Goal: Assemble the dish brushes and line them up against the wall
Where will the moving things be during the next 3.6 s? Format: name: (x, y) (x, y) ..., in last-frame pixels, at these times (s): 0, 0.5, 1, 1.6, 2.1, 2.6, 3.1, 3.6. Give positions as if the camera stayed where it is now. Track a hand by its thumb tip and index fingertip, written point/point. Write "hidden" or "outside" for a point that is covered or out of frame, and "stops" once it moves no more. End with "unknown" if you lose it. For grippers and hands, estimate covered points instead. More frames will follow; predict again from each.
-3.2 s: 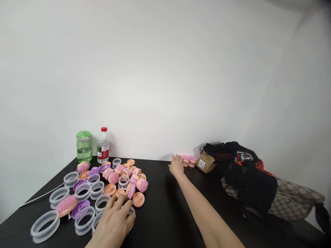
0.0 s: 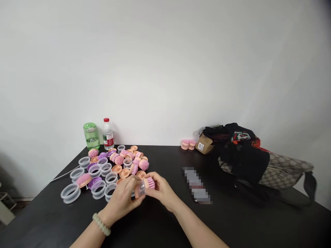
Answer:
pink bristle brush head: (149, 183) (151, 183) (150, 190) (150, 185) (148, 187) (144, 188) (144, 188) (136, 187)
clear plastic brush ring: (141, 187) (143, 186) (140, 193) (124, 180) (129, 186) (132, 189) (128, 202) (124, 192)
peach round brush cap: (137, 190) (137, 189) (134, 197) (130, 185) (140, 188) (143, 192) (159, 182) (147, 188)
left hand: (140, 191)/(141, 186) (142, 193)/(141, 186) (141, 189)/(136, 186) (129, 187)/(129, 170) (142, 202)/(135, 180) (140, 198)/(132, 183) (135, 214)/(135, 195) (122, 197)/(132, 188)
right hand: (143, 189)/(143, 179) (142, 193)/(143, 178) (142, 206)/(145, 185) (149, 194)/(147, 182) (140, 199)/(140, 179) (140, 198)/(141, 186) (159, 187)/(158, 180) (148, 197)/(148, 190)

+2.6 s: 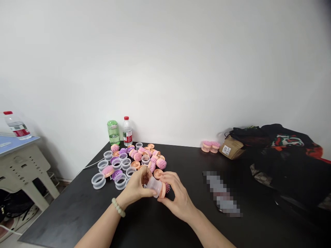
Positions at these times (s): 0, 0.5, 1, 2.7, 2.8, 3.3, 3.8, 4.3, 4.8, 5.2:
pink bristle brush head: (168, 187) (168, 187) (156, 184) (158, 180) stops
clear plastic brush ring: (154, 186) (149, 197) (144, 187) (137, 180) (137, 180) (137, 180) (137, 180) (137, 180) (137, 180) hidden
peach round brush cap: (162, 190) (178, 182) (165, 187) stops
pink bristle brush head: (206, 144) (206, 144) (206, 144) (193, 149) (185, 151) (169, 181) (171, 183) (170, 185) (171, 187) (180, 178)
clear plastic brush ring: (206, 147) (206, 147) (206, 147) (192, 153) (181, 155) (161, 185) (162, 183) (163, 185) (162, 187) (149, 189)
peach round brush cap: (206, 149) (206, 149) (206, 149) (191, 155) (179, 157) (172, 166) (158, 185) (158, 187) (157, 188) (146, 189)
left hand: (159, 195)/(150, 179) (154, 210)/(154, 192) (141, 191)/(151, 185) (174, 210)/(172, 215) (177, 211)/(175, 208) (165, 190)/(163, 187) (169, 196)/(160, 182) (167, 194)/(161, 183) (170, 200)/(160, 185) (143, 211)/(153, 182)
right hand: (159, 195)/(160, 184) (178, 187)/(176, 180) (166, 195)/(165, 189) (190, 151)/(192, 147) (182, 156)/(184, 149) (162, 191)/(161, 176) (163, 199)/(163, 172) (163, 197)/(162, 180) (161, 200)/(160, 182) (173, 187)/(172, 173)

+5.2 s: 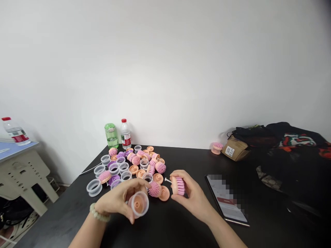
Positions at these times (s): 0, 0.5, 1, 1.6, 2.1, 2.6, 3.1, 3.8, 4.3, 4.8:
pink bristle brush head: (178, 186) (158, 210) (158, 203) (162, 217) (162, 217) (162, 217) (162, 217) (147, 208) (152, 203) (154, 193)
clear plastic brush ring: (140, 204) (132, 189) (139, 201) (145, 201) (145, 200) (139, 198) (138, 208) hidden hidden hidden
peach round brush cap: (137, 203) (140, 194) (144, 208) (152, 207) (154, 205) (160, 201) (181, 234) (161, 208) (165, 206) (165, 206)
left hand: (136, 226)/(150, 190) (134, 206)/(139, 183) (142, 223)/(146, 196) (151, 221)/(150, 199) (152, 219)/(150, 195) (146, 203)/(141, 191) (143, 220)/(150, 206) (152, 221)/(150, 204) (149, 195)/(150, 199) (150, 213)/(148, 198)
right hand: (171, 195)/(170, 179) (153, 226)/(154, 211) (155, 221)/(153, 195) (150, 219)/(150, 201) (151, 213)/(154, 200) (159, 208)/(159, 194) outside/(180, 235) (164, 211)/(170, 208) (169, 196)/(174, 202) (170, 193)/(173, 201)

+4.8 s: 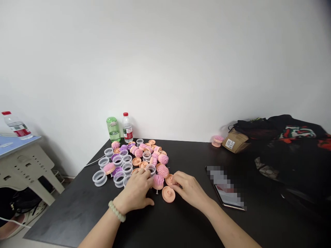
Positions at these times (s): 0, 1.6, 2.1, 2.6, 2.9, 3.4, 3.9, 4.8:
pink bristle brush head: (218, 139) hidden (222, 151) (169, 169) (169, 175) (176, 177) (177, 179) (170, 182)
clear plastic brush ring: (217, 143) hidden hidden (161, 176) (162, 179) (169, 183) (169, 183) (161, 182)
peach round brush cap: (216, 145) hidden hidden (157, 181) (157, 182) (165, 186) (164, 186) (156, 184)
right hand: (173, 182)/(176, 189) (213, 146)/(216, 143) (217, 145)/(220, 142) (170, 170)/(168, 160) (169, 176)/(167, 166) (168, 183)/(169, 169) (171, 192)/(168, 165) (162, 195)/(165, 172)

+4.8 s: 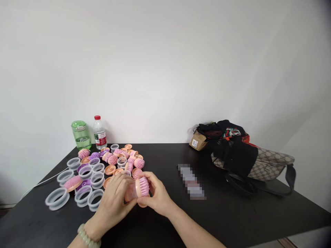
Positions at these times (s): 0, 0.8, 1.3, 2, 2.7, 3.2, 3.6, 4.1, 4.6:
pink bristle brush head: (143, 187) (145, 184) (146, 185) (161, 174) (148, 172) stops
clear plastic brush ring: (132, 190) (131, 191) (132, 191) (119, 207) (127, 189) (132, 191) (117, 200) (87, 244) (94, 216)
peach round brush cap: (127, 193) (126, 194) (121, 202) (110, 219) (135, 189) (140, 192) (153, 194) (127, 219) (122, 219)
left hand: (138, 193)/(136, 185) (138, 193)/(133, 183) (138, 194)/(135, 185) (110, 216)/(130, 189) (131, 197)/(130, 181) (134, 199)/(132, 186) (120, 201)/(118, 198) outside/(93, 226) (94, 218)/(97, 197)
right hand: (136, 203)/(139, 178) (137, 199)/(139, 174) (137, 199)/(139, 175) (152, 180)/(155, 170) (147, 184)/(145, 171) (138, 203)/(136, 183) (152, 201)/(153, 195) (127, 230)/(125, 221) (123, 226)/(123, 208)

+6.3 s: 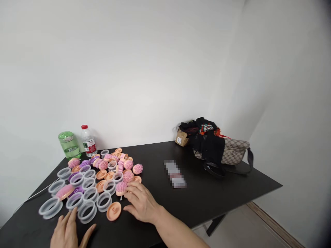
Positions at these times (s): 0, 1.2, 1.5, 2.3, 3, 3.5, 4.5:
pink bristle brush head: (128, 176) (129, 180) (133, 176) (141, 173) (139, 176) stops
clear plastic brush ring: (104, 202) (104, 202) (104, 202) (110, 188) (128, 177) (127, 179) (129, 183)
left hand: (89, 225)/(81, 204) (77, 235)/(75, 226) (79, 231)/(80, 220) (114, 192)/(111, 178) (133, 181)/(130, 172) (132, 180)/(130, 174) (135, 186)/(133, 177)
right hand: (122, 211)/(122, 196) (133, 179)/(119, 176) (131, 177)/(127, 168) (139, 175)/(140, 164) (134, 180)/(135, 167) (132, 183)/(133, 173) (133, 177)/(135, 179)

